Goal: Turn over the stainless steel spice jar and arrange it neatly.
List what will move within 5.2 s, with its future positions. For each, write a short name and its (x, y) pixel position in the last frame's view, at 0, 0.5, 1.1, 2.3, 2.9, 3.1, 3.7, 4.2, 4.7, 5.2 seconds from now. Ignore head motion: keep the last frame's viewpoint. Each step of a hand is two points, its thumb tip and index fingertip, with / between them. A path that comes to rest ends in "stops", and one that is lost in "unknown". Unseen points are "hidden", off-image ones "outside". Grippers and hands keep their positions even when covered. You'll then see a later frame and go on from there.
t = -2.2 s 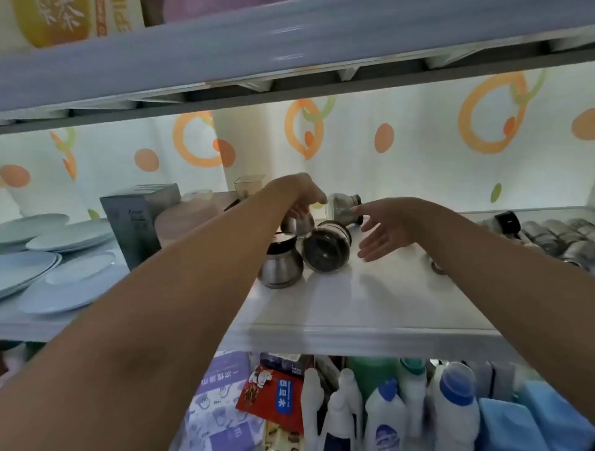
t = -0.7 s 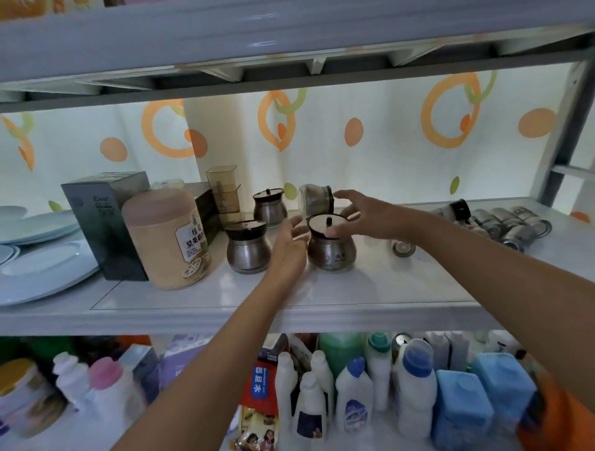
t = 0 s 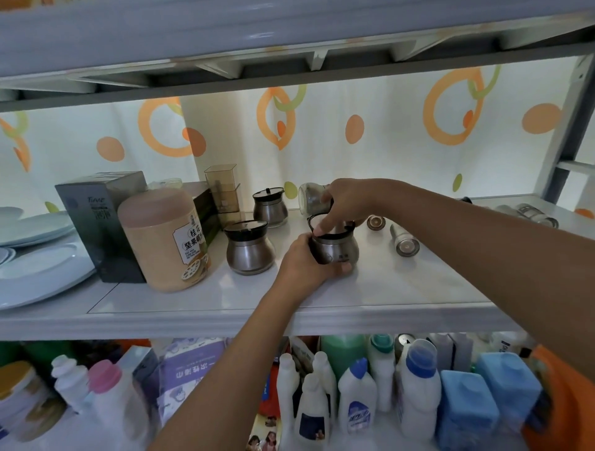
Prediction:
steel spice jar with light lid: (313, 198) (313, 198) (313, 198) (313, 198) (319, 199) (320, 199) (322, 197) (326, 207) stops
left hand: (354, 267)/(324, 236) (352, 268)/(323, 239) (351, 268)/(324, 237) (313, 170)/(312, 155) (336, 159)/(320, 173) (334, 158)/(321, 177) (311, 147)/(308, 176) (310, 188)/(314, 195) (307, 185)/(309, 193) (309, 181)/(309, 193)
right hand: (314, 234)/(324, 209) (322, 234)/(321, 198) (321, 233)/(320, 198) (331, 155)/(336, 171) (319, 196)/(329, 184) (332, 170)/(333, 182) (336, 161)/(339, 173) (309, 194)/(333, 191) (311, 203)/(323, 196) (313, 202)/(322, 197)

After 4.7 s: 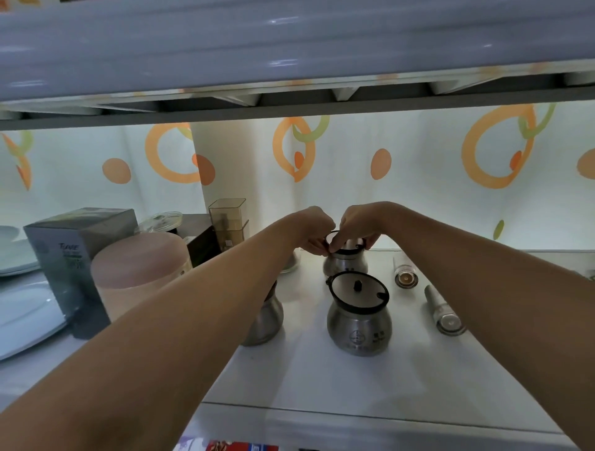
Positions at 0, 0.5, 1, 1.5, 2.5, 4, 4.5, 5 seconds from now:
left hand: (325, 229)/(328, 239) (328, 226)/(327, 240) (291, 159)/(289, 181) (260, 191)/(260, 218) (272, 198)/(267, 232) (267, 242)/(278, 239) unknown
right hand: (329, 252)/(344, 243) (332, 251)/(342, 242) (313, 215)/(322, 192) (265, 240)/(272, 212) (291, 252)/(266, 229) (267, 260)/(282, 248) (276, 255)/(276, 219) (270, 253)/(283, 227)

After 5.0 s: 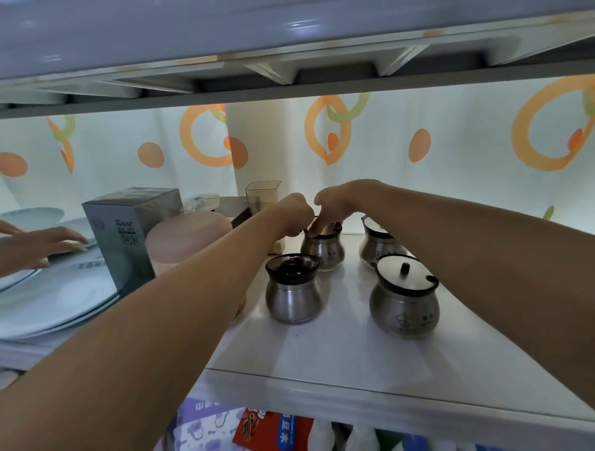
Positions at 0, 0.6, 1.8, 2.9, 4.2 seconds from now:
steel spice jar with black lid: (294, 289) (294, 289) (305, 286) (309, 290) (314, 293)
left hand: (303, 214)/(302, 219) (261, 324)/(271, 274) (277, 290)/(285, 279) (286, 292)/(283, 276) (275, 301)/(287, 276)
right hand: (307, 235)/(319, 210) (320, 274)/(277, 239) (316, 281)/(275, 257) (297, 288)/(291, 254) (287, 287)/(320, 262)

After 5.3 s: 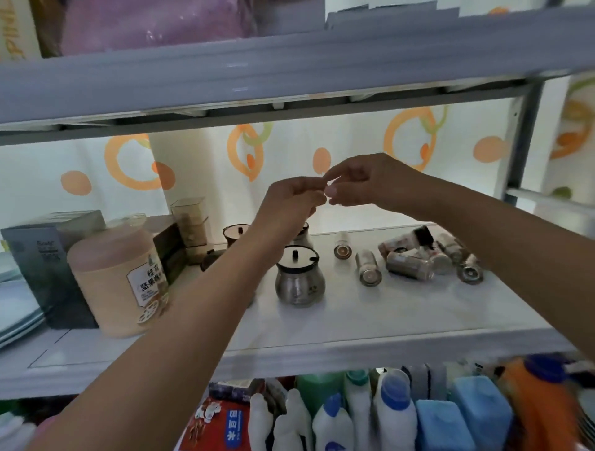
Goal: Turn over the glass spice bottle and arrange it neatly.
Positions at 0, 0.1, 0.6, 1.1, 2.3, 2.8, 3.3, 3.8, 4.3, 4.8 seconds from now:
left hand: (319, 198)/(329, 187) (329, 194)/(339, 189) (336, 192)/(324, 216) (337, 235)/(334, 235) (325, 222)/(330, 222) (325, 221)/(331, 223) (362, 249)/(362, 222) (361, 281)/(373, 270) (354, 293)/(372, 268) (351, 292)/(371, 265)
right hand: (328, 192)/(324, 183) (336, 189)/(335, 183) (346, 202)/(353, 216) (340, 237)/(345, 239) (326, 236)/(334, 230) (330, 234)/(331, 230) (366, 240)/(379, 241) (359, 260)/(371, 265) (358, 262)/(367, 279) (357, 280)/(360, 270)

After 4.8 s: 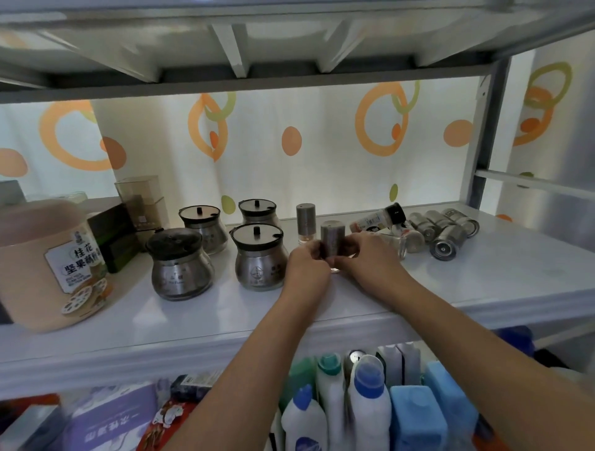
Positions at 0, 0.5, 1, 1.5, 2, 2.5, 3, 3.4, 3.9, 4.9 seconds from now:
black-capped spice bottle with red and black label: (378, 220) (378, 220) (378, 220) (378, 220) (378, 220) (374, 221) (351, 213) (347, 215) stops
left hand: (320, 272)/(341, 241) (317, 280)/(339, 252) (316, 277)/(335, 247) (322, 268)/(323, 228) (363, 185)/(374, 185) (367, 207)/(367, 210) (334, 195)/(337, 202) (340, 192)/(343, 194) (334, 191)/(340, 195) (387, 269)/(396, 251)
right hand: (326, 259)/(330, 248) (322, 262)/(334, 236) (319, 263)/(327, 248) (327, 258)/(340, 234) (394, 201)/(391, 182) (395, 221)/(377, 197) (352, 205)/(340, 181) (347, 206)/(348, 201) (340, 205)/(347, 203) (368, 248)/(381, 236)

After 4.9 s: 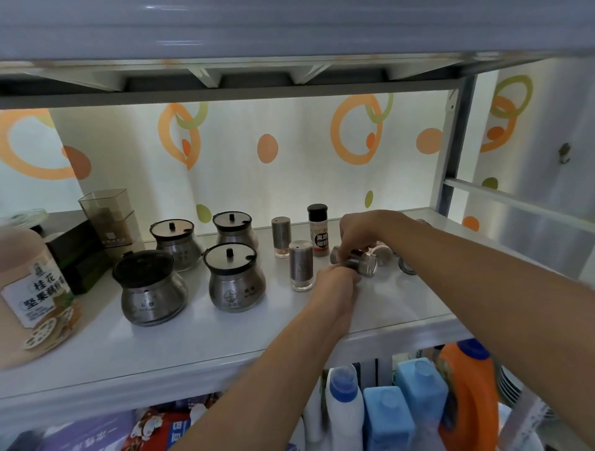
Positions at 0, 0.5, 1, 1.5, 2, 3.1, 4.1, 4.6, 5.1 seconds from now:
steel-sleeved glass shaker with small logo: (354, 261) (358, 262) (354, 253) (357, 258) (350, 258) (339, 261) stops
black-capped spice bottle with pale contents: (382, 252) (382, 252) (382, 252) (382, 252) (382, 252) (376, 236) (368, 234) (367, 232) (375, 240)
left hand: (357, 287)/(366, 270) (355, 284)/(361, 264) (354, 285)/(362, 248) (345, 295)/(361, 258) (344, 294)/(357, 256) (398, 257)/(404, 247) (385, 273)/(385, 248) (388, 275)/(377, 246) (382, 278)/(382, 254)
right hand: (341, 264)/(353, 252) (339, 259)/(358, 249) (343, 247)/(356, 245) (350, 263)/(360, 242) (341, 272)/(351, 253) (376, 231)/(390, 227) (366, 246)/(384, 242) (366, 246)/(374, 243) (366, 216)/(377, 216)

